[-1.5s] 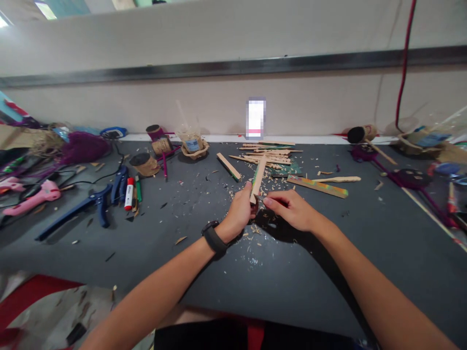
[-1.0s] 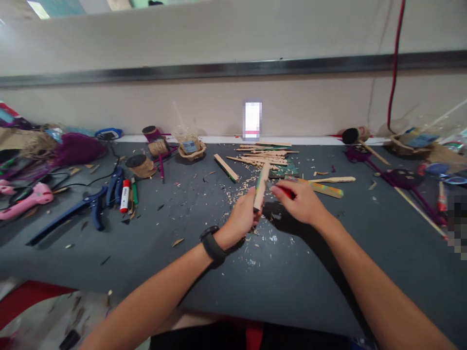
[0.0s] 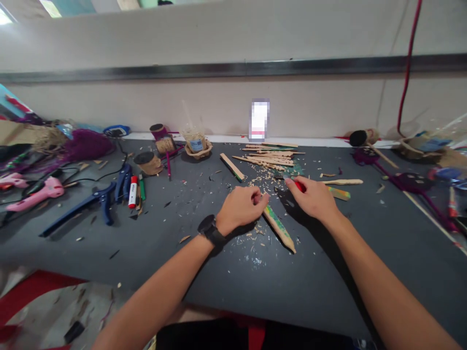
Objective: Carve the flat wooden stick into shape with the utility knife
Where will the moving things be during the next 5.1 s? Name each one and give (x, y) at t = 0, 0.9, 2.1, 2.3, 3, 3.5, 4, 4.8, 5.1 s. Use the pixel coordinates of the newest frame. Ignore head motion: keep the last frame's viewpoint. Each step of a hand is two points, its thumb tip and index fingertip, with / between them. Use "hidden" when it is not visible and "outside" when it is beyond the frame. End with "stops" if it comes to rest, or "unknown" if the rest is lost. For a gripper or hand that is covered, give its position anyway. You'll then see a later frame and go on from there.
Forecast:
flat wooden stick with pointed tip and green paint: (276, 224) (262, 188) (262, 176) (263, 176) (269, 196) (259, 196) (252, 193) (254, 191) (255, 191)
red utility knife: (298, 185) (284, 196) (316, 177) (320, 177) (313, 177) (297, 183) (283, 190) stops
left hand: (268, 194)/(252, 205) (264, 176)/(257, 189) (264, 178)/(264, 178) (265, 178)/(266, 178) (273, 187)/(274, 190) (260, 183)/(269, 195) (251, 177)/(260, 189) (252, 174)/(262, 186) (256, 170)/(261, 185)
right hand: (285, 180)/(294, 193) (264, 196)/(266, 201) (295, 168)/(291, 170) (296, 169)/(294, 168) (292, 170)/(290, 170) (282, 179)/(276, 179) (276, 184)/(277, 192) (271, 189)/(266, 187) (273, 192)/(268, 187)

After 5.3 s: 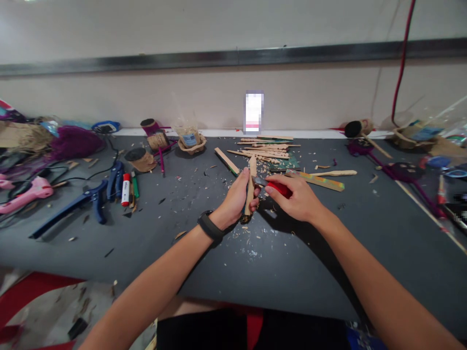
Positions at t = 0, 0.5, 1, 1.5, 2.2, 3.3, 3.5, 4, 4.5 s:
red utility knife: (277, 188) (275, 189) (276, 188) (276, 188) (274, 192) (273, 193) (271, 190) (275, 195) (270, 195)
left hand: (251, 166)/(257, 181) (271, 181)/(260, 186) (273, 183)/(262, 190) (273, 182)/(259, 190) (277, 190)/(260, 194) (274, 187)/(258, 198) (270, 184)/(260, 196) (275, 192)/(260, 198) (273, 187)/(257, 200)
right hand: (266, 188)/(262, 182) (264, 189)/(262, 189) (265, 187)/(267, 189) (266, 185)/(267, 187) (265, 191)/(272, 200) (263, 190)/(271, 203) (264, 187)/(272, 199) (265, 193)/(274, 208) (261, 191)/(268, 203)

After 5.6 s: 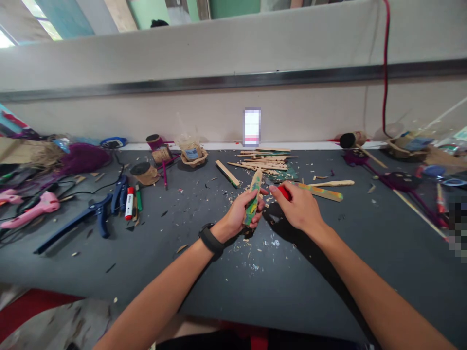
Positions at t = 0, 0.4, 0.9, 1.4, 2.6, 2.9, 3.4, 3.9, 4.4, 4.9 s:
red utility knife: (284, 193) (280, 194) (277, 198) (277, 198) (273, 204) (274, 201) (274, 204) (272, 197) (281, 195) (277, 198)
left hand: (259, 189)/(265, 195) (246, 191)/(260, 198) (243, 187)/(256, 201) (255, 186)/(254, 197) (274, 201)/(266, 210) (274, 200)/(263, 204) (277, 202)/(263, 213) (270, 199)/(257, 206) (252, 185)/(258, 194) (246, 187)/(254, 202)
right hand: (269, 187)/(279, 199) (266, 190)/(275, 200) (262, 195)/(273, 204) (263, 195)/(274, 205) (260, 197)/(274, 208) (260, 195)/(272, 210) (262, 201)/(272, 215) (263, 193)/(274, 203) (268, 189)/(280, 206) (262, 194)/(278, 209)

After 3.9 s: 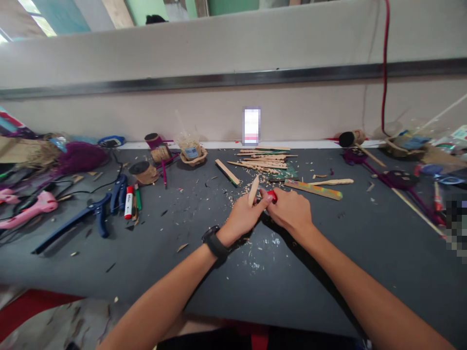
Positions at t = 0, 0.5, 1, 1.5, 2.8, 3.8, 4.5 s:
red utility knife: (272, 196) (280, 194) (277, 197) (275, 201) (274, 200) (283, 192) (276, 199)
left hand: (270, 198)/(257, 205) (252, 184)/(258, 193) (246, 186)/(254, 201) (269, 193)/(258, 200) (274, 200)/(254, 190) (271, 195)/(258, 201) (244, 179)/(252, 199)
right hand: (263, 192)/(274, 202) (268, 188)/(280, 205) (262, 193)/(278, 208) (262, 200)/(274, 212) (262, 199)/(273, 210) (269, 187)/(279, 201) (260, 197)/(278, 209)

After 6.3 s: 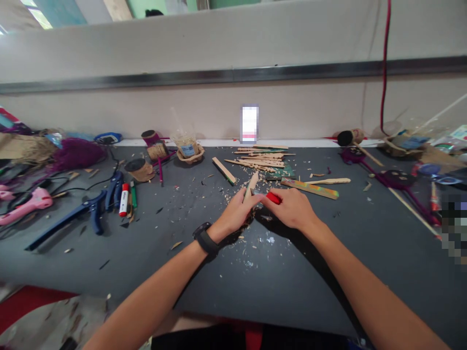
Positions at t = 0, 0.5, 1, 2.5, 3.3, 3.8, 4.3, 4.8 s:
left hand: (264, 196)/(254, 202) (261, 192)/(254, 203) (246, 180)/(253, 191) (269, 194)/(254, 202) (269, 194)/(254, 208) (277, 202)/(264, 211) (268, 196)/(258, 208) (246, 185)/(253, 196)
right hand: (258, 195)/(275, 208) (263, 184)/(275, 199) (255, 195)/(273, 208) (261, 195)/(273, 209) (262, 188)/(276, 203) (261, 201)/(274, 212) (261, 193)/(273, 205) (260, 190)/(278, 207)

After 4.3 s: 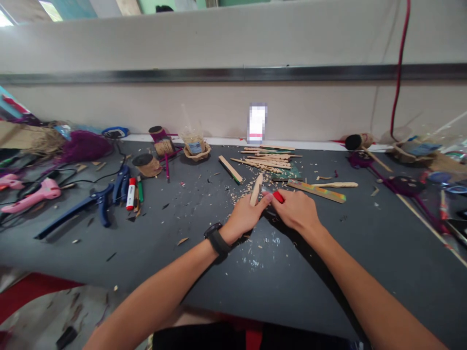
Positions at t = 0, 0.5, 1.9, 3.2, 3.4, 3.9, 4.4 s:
red utility knife: (278, 196) (282, 196) (290, 188) (279, 196) (279, 195) (286, 193) (280, 196)
left hand: (275, 197)/(264, 208) (253, 185)/(259, 196) (264, 187)/(270, 202) (270, 189)/(263, 199) (277, 196)/(267, 201) (257, 183)/(263, 196) (254, 176)/(249, 173)
right hand: (267, 193)/(278, 206) (267, 190)/(283, 208) (274, 184)/(284, 197) (265, 193)/(278, 204) (266, 193)/(277, 203) (270, 185)/(283, 203) (262, 199)/(267, 204)

